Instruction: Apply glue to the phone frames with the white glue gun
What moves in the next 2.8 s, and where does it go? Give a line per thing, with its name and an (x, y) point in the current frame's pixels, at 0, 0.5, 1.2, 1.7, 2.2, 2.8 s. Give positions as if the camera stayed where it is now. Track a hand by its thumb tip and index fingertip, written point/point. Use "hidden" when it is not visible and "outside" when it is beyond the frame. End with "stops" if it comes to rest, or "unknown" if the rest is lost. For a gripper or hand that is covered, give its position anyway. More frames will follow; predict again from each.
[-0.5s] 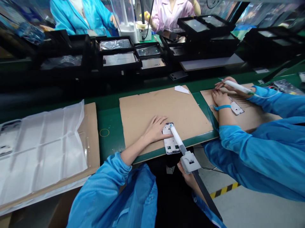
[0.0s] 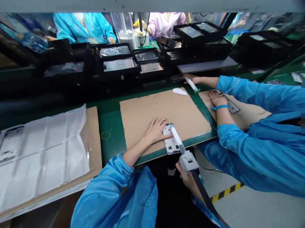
white glue gun: hidden (187, 161) (188, 159) (184, 158) (181, 158) (192, 163)
left hand: (173, 136)/(169, 125) (172, 136)/(169, 125) (171, 135)/(168, 124) (169, 134)/(166, 124) stops

